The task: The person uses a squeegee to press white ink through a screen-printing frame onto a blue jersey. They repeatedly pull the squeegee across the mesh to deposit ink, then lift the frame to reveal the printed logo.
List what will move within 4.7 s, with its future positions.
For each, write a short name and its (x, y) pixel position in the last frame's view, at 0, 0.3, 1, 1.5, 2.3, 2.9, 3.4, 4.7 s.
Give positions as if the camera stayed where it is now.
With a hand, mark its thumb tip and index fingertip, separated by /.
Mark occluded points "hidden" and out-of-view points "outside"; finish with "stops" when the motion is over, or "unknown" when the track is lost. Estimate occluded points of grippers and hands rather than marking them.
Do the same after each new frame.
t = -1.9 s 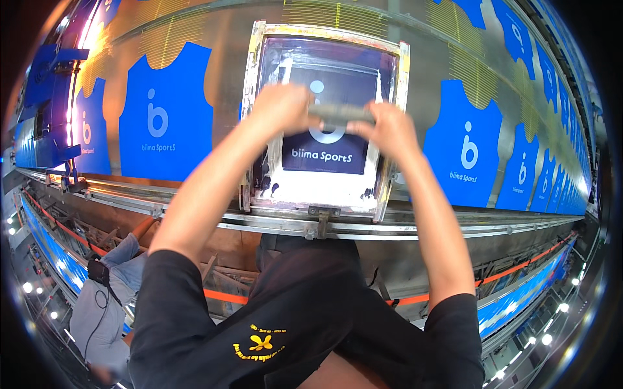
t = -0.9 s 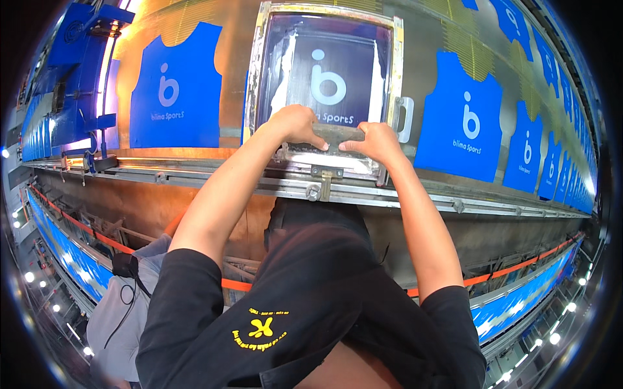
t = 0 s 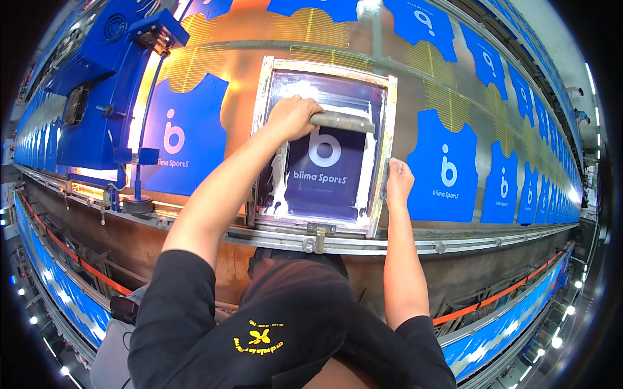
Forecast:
gray flat squeegee: (334, 122) (335, 253) (259, 334) outside hidden hidden hidden (346, 160)
screen-printing frame: (323, 148) (325, 162) (372, 216) outside outside hidden (34, 149) (348, 149)
left hand: (314, 126)/(320, 114) (312, 265)/(325, 249) (243, 337)/(234, 314) outside unknown
right hand: (392, 160)/(390, 161) (404, 198)/(402, 197) (437, 325)/(438, 312) outside outside unknown

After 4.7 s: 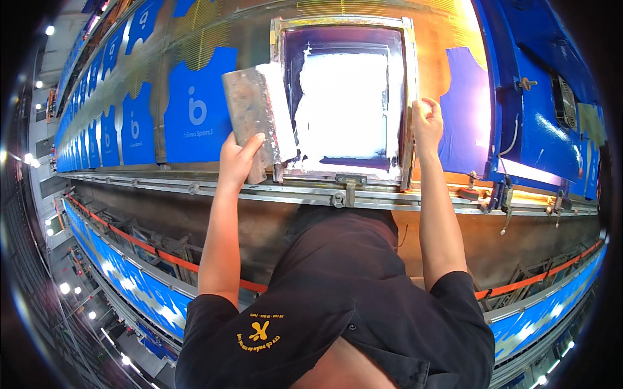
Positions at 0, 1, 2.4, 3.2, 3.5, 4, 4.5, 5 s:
gray flat squeegee: (259, 122) (356, 56) (335, 143) (318, 50) (320, 100) (321, 63) (320, 133) (293, 30)
left hand: (260, 134)/(258, 126) (335, 60)/(338, 54) (309, 162)/(314, 138) (304, 55)/(298, 53) (303, 109)/(298, 101) (306, 69)/(302, 64) (303, 142)/(298, 130) (281, 42)/(280, 34)
right hand: (415, 102)/(423, 101) (412, 87)/(420, 86) (362, 162)/(357, 139) (336, 53)/(343, 43) (338, 105)/(343, 92) (337, 67)/(347, 58) (334, 135)/(354, 126) (367, 75)/(374, 78)

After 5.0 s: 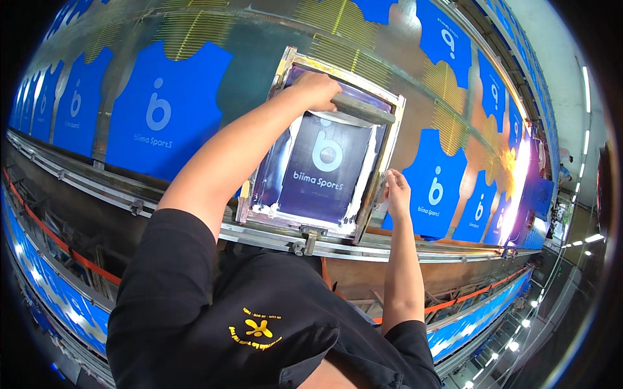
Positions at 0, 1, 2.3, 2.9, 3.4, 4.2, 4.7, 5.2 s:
gray flat squeegee: (352, 106) (325, 271) (336, 121) (305, 234) (332, 158) (339, 143) (304, 221) (313, 214)
screen-printing frame: (326, 148) (323, 172) (316, 171) stops
left hand: (334, 113)/(334, 100) (296, 280)/(314, 263) (318, 126)/(313, 115) (278, 243)/(290, 224) (315, 168)/(311, 152) (318, 151)/(316, 134) (283, 226)/(288, 212) (305, 226)/(292, 205)
right hand: (389, 172)/(387, 171) (405, 212)/(403, 209) (353, 137)/(365, 129) (323, 250)/(327, 237) (350, 174)/(360, 166) (352, 157)/(369, 153) (323, 228)/(332, 218) (331, 217)/(343, 213)

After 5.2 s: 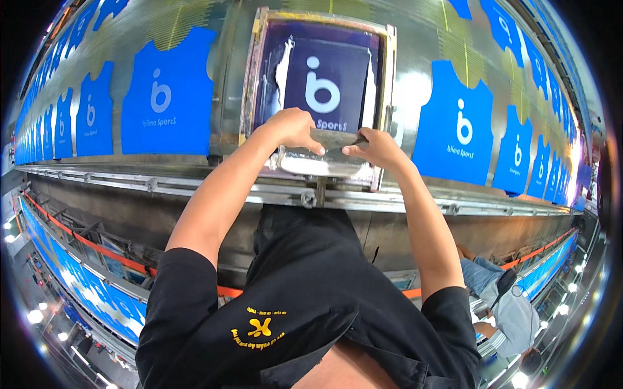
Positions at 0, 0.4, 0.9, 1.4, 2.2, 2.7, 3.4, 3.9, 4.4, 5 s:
gray flat squeegee: (328, 148) (346, 62) (332, 123) (326, 180) (276, 82) (273, 37) (260, 200) (277, 35) (256, 137) (253, 151)
screen-printing frame: (320, 95) (320, 95) (330, 98) (329, 108) (269, 106) stops
left hand: (319, 159)/(304, 141) (328, 71)/(318, 56) (310, 138)/(317, 115) (297, 193)/(315, 171) (248, 94)/(254, 81) (254, 51)/(249, 44) (237, 218)/(240, 193) (259, 45)/(251, 35) (239, 150)/(231, 136) (239, 160)/(232, 147)
right hand: (347, 148)/(362, 145) (408, 117)/(412, 121) (412, 107)/(418, 103) (420, 113)/(419, 111) (349, 118)/(358, 117) (295, 40)/(309, 25) (285, 223)/(281, 205) (289, 46)/(311, 37) (274, 148)/(287, 133) (273, 157)/(282, 146)

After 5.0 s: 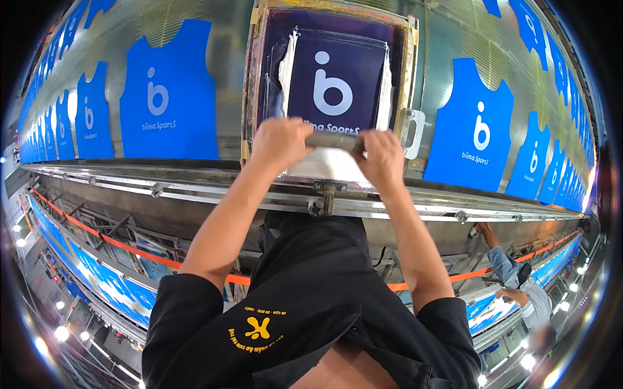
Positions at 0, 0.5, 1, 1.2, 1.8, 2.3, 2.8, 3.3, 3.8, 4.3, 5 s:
gray flat squeegee: (330, 142) (321, 150) (351, 35) (348, 44) (331, 182) (373, 162) (411, 61) (405, 40) (387, 160) (405, 92) (390, 128)
screen-printing frame: (332, 95) (332, 95) (332, 95) (332, 95) (340, 105) (368, 90) (381, 93) stops
left hand: (314, 150)/(305, 136) (309, 166)/(290, 144) (332, 46)/(328, 27) (324, 60)/(323, 42) (301, 190)/(316, 172) (343, 172)/(359, 155) (389, 62)/(390, 51) (392, 45)/(383, 31) (365, 170)/(374, 152) (390, 100)/(377, 85) (378, 137)/(365, 125)
right hand: (350, 149)/(362, 140) (331, 155)/(350, 147) (413, 111)/(413, 114) (421, 107)/(419, 110) (429, 113)/(427, 111) (434, 110)/(432, 111) (446, 112)/(446, 112) (416, 53)/(426, 49) (400, 176)/(406, 163) (418, 105)/(426, 95) (405, 139)/(414, 128)

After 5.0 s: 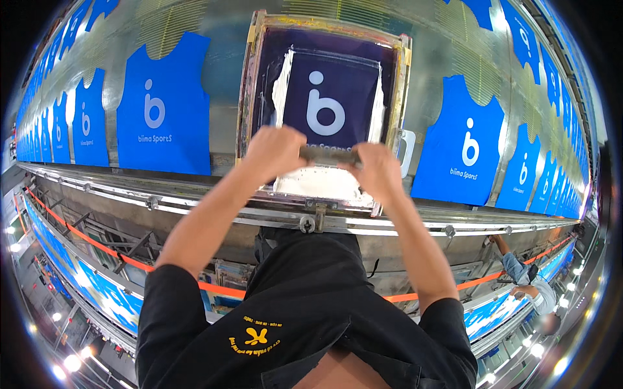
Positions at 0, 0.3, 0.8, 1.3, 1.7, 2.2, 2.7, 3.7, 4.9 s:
gray flat squeegee: (324, 156) (344, 49) (326, 186) (333, 177) (350, 67) (322, 181) (349, 158) (342, 51) (322, 137)
screen-printing frame: (324, 112) (324, 112) (324, 112) (324, 112) (324, 112) (327, 123) (348, 93) (315, 110) (315, 110)
left hand: (309, 167)/(296, 153) (329, 61)/(314, 44) (310, 193)/(295, 181) (317, 188)/(308, 164) (328, 76)/(328, 55) (301, 193)/(304, 173) (325, 170)/(335, 149) (317, 56)/(309, 44) (311, 147)/(290, 133)
right hand: (342, 167)/(355, 154) (356, 62)/(373, 53) (344, 195)/(355, 185) (354, 172)/(363, 167) (409, 130)/(407, 132) (410, 128)/(408, 128) (424, 106)/(422, 105) (395, 97)/(415, 94) (340, 147)/(355, 138)

